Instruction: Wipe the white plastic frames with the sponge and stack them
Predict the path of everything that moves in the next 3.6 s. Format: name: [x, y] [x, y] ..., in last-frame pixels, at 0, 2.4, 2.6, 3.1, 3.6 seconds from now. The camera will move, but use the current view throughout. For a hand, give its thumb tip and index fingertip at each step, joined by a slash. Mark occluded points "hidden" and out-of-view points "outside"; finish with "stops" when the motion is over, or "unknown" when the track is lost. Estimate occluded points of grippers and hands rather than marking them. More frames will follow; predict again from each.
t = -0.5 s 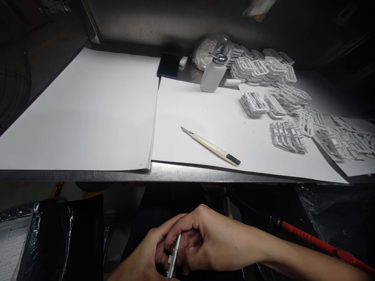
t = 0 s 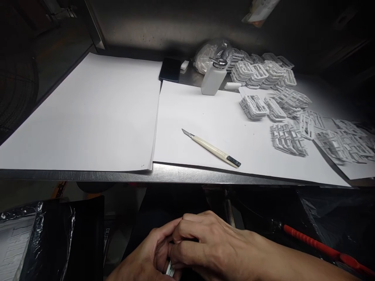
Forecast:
white sponge: [233, 86] [232, 50] [184, 204] [175, 236] [189, 227]
white plastic frame: [170, 269] [161, 220] [162, 223] [166, 224] [164, 227]
left hand: outside/[197, 220] [167, 234]/[159, 190] [175, 245]/[159, 191] [179, 244]/[160, 193] [177, 242]/[156, 195]
right hand: [186, 259]/[170, 268] [231, 52]/[231, 53] [193, 194]/[177, 187] [190, 242]/[172, 238] [196, 234]/[180, 228]

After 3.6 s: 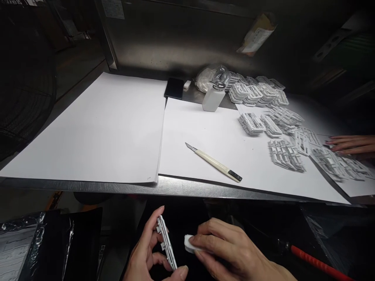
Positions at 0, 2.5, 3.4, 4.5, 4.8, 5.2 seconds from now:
white sponge: [192, 244] hidden [227, 80] [235, 72] [237, 114] [201, 184]
white plastic frame: [166, 244] hidden [205, 97] [196, 97] [185, 149] [187, 183]

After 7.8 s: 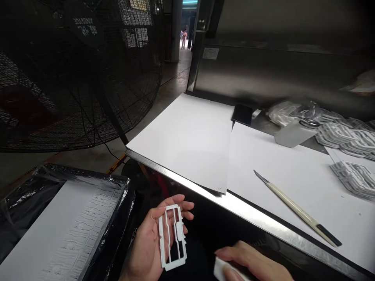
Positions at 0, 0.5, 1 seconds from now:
white plastic frame: [173, 237] [182, 241] [188, 238]
left hand: [166, 203]/[181, 196] [177, 208]/[194, 204] [186, 207]/[200, 202]

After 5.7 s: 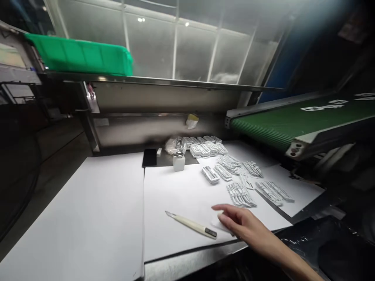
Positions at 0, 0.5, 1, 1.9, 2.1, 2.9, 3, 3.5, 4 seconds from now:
white sponge: [221, 223] [190, 162] [264, 185] [303, 222] [312, 220] [293, 192] [295, 191] [292, 190] hidden
bunch of white plastic frames: [271, 192] [271, 192] [271, 192] [271, 192] [271, 192] [276, 191] [278, 191] [278, 190] [240, 189]
right hand: [216, 212]/[210, 209] [188, 160]/[190, 158] [264, 178]/[264, 181] [304, 214]/[299, 219] [315, 211]/[309, 216] [293, 187]/[293, 188] [294, 187]/[295, 188] [294, 186]/[296, 188] [260, 179]/[258, 177]

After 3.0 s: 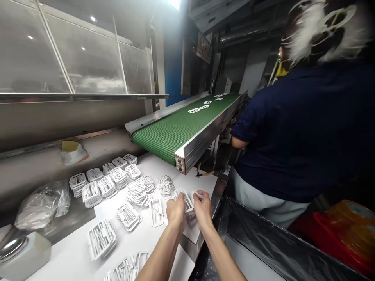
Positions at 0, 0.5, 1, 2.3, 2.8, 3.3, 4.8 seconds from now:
white sponge: [196, 195] [193, 195] hidden outside hidden hidden hidden
bunch of white plastic frames: [185, 202] [184, 202] [116, 269] outside stops
left hand: [182, 195]/[178, 195] [182, 194]/[179, 194] [111, 261]/[118, 250] unknown
right hand: [194, 192]/[196, 191] [193, 191]/[196, 190] [135, 237]/[143, 223] outside unknown

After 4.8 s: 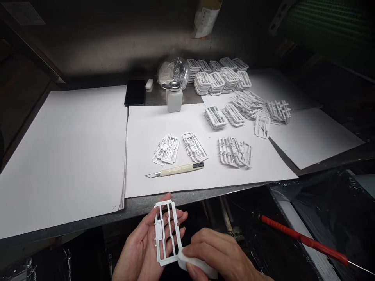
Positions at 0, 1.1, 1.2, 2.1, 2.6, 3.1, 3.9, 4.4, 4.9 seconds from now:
white sponge: [196, 262] [215, 239] [216, 238] [206, 226] [190, 240] [191, 247] [191, 223] [184, 219] [173, 224]
white plastic frame: [168, 232] [160, 232] [158, 231] [165, 220] [165, 220] [157, 216] [125, 211] [142, 222] [145, 225]
left hand: [159, 210]/[168, 197] [161, 206]/[175, 209] [155, 202]/[175, 210] [163, 201]/[168, 196] [157, 198]/[167, 195] [147, 194]/[156, 192] [131, 184]/[134, 183] [146, 196]/[149, 193] [149, 200]/[151, 194]
right hand: [191, 263]/[180, 260] [211, 233]/[204, 236] [214, 232]/[206, 235] [202, 221]/[195, 220] [189, 240]/[178, 233] [186, 246]/[178, 245] [187, 218]/[183, 218] [181, 215]/[173, 213] [168, 223]/[158, 218]

